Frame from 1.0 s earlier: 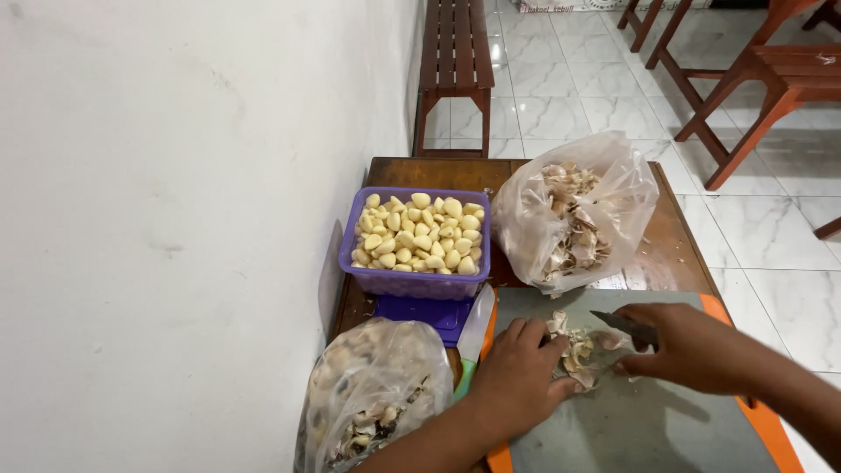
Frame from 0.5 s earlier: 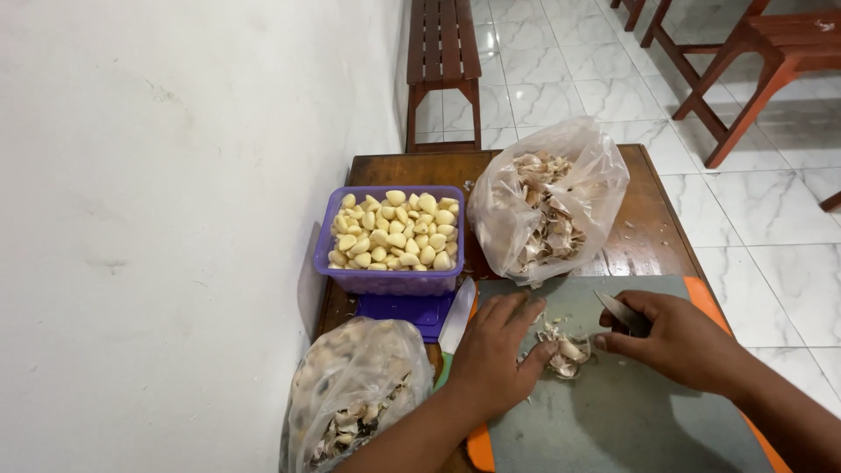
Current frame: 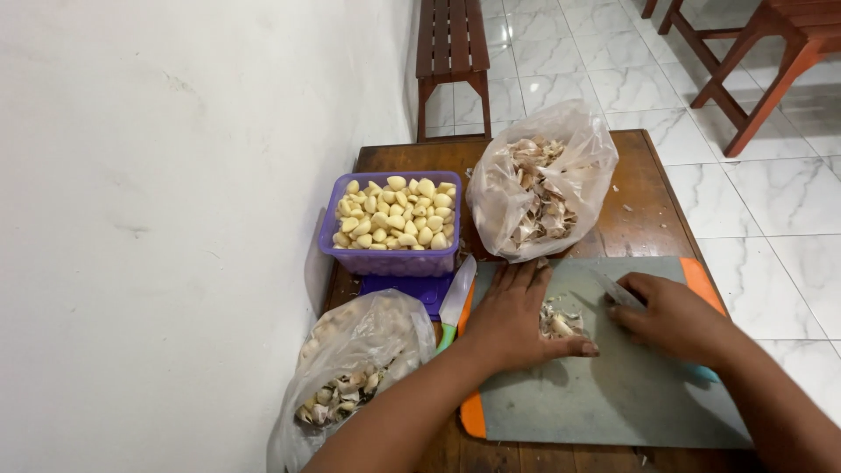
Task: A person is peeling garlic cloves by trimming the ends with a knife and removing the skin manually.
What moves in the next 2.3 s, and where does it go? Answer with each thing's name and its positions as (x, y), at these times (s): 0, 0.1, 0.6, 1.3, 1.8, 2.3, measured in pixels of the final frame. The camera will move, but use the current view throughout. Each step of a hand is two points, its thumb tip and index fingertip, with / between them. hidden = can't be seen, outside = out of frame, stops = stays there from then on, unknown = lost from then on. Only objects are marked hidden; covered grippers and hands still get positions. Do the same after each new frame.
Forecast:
paring knife with teal handle: (644, 315) (640, 329) (689, 358) (707, 366) (707, 368) (678, 238)
small pile of garlic skins: (561, 323) (565, 326) (581, 334) (577, 330) (622, 289) hidden
left hand: (594, 349)/(548, 261) (598, 372)/(568, 281) (603, 412)/(607, 302) (617, 335)/(599, 339) (644, 285)/(619, 288) (538, 94)/(541, 139)
right hand: (614, 308)/(622, 317) (600, 311)/(601, 311) (667, 310)/(642, 323) (712, 319)/(678, 322) (712, 322)/(679, 325) (630, 214)/(654, 217)

